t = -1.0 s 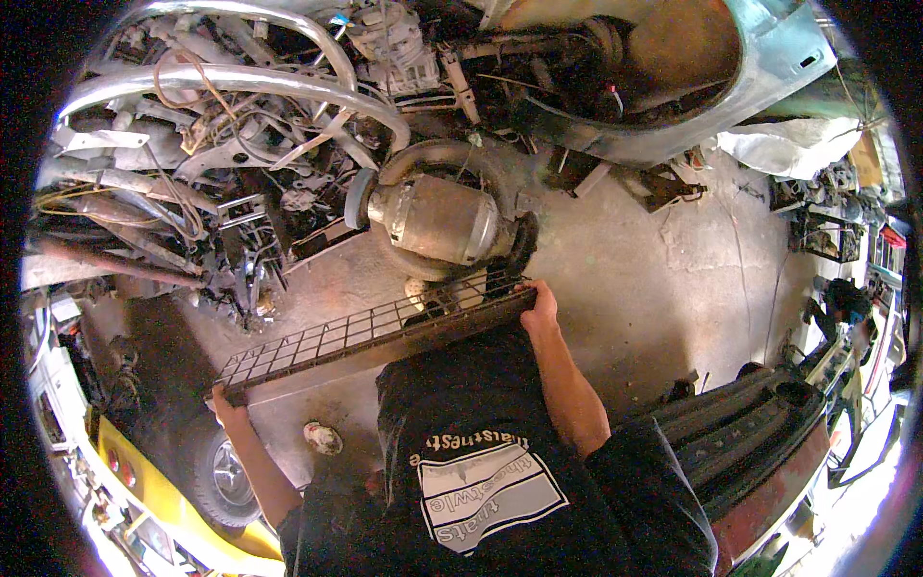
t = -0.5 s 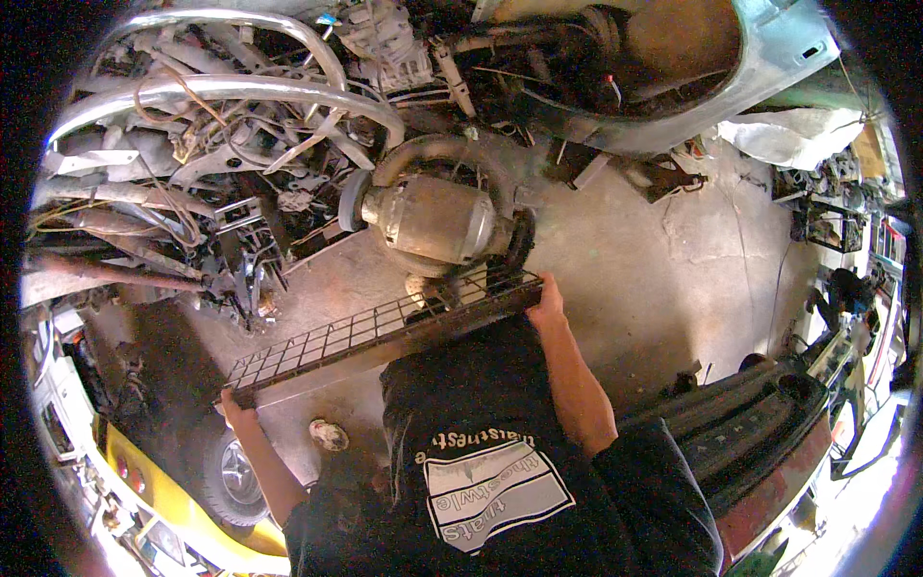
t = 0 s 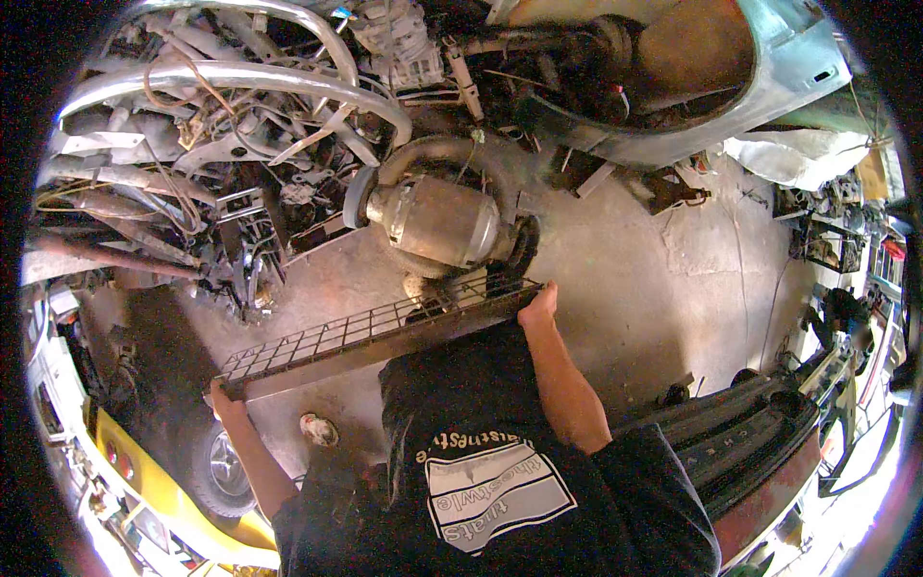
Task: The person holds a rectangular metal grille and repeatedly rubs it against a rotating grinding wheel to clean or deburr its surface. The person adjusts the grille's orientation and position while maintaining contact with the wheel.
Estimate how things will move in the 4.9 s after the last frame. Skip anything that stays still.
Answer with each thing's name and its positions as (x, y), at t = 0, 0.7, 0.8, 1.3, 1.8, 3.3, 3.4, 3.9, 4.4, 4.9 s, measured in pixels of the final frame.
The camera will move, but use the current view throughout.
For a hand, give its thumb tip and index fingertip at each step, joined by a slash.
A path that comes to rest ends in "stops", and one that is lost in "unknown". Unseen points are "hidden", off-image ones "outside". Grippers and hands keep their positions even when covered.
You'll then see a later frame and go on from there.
rectangular metal wire grille: (378, 335) (376, 331) (379, 329) (388, 326) (404, 321) (472, 308) (478, 308) (511, 309) (543, 310) (540, 309)
left hand: (220, 379)/(223, 379) (211, 366)/(216, 366) (211, 366)/(215, 367) (221, 353)/(223, 356) (238, 340)/(241, 343) (316, 309)/(316, 313) (321, 307)/(322, 310) (356, 300)/(358, 305) (390, 306)/(395, 314) (392, 313)/(393, 317)
right hand: (552, 280)/(536, 278) (552, 283)/(541, 285) (554, 283)/(542, 284) (563, 287)/(552, 285) (581, 286)/(568, 283) (659, 296)/(648, 294) (667, 297)/(655, 294) (701, 305)/(689, 303) (742, 301)/(732, 300) (741, 294)/(732, 295)

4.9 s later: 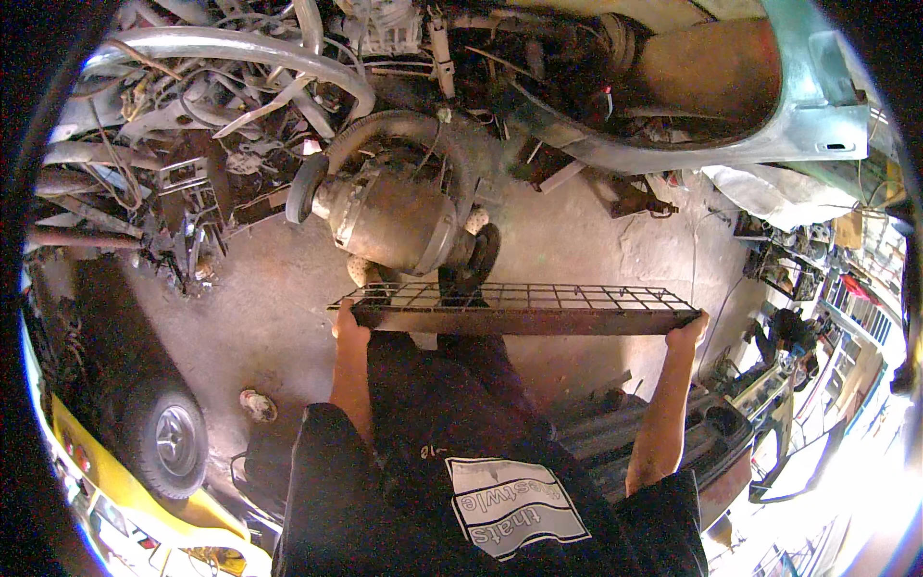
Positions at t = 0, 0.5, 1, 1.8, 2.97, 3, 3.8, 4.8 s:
rectangular metal wire grille: (515, 307) (493, 307) (467, 307) (402, 321) (441, 318) (442, 319) (511, 313) (526, 304)
left hand: (352, 301)/(351, 304) (327, 310)/(331, 308) (292, 316)/(297, 318) (233, 350)/(236, 352) (260, 328)/(260, 326) (264, 328)/(263, 327) (340, 320)/(340, 321) (361, 315)/(363, 317)
right hand: (702, 308)/(694, 308) (677, 297)/(667, 298) (646, 290)/(635, 292) (583, 284)/(573, 282) (619, 316)/(608, 309) (623, 317)/(613, 311) (679, 309)/(668, 305) (694, 291)/(685, 292)

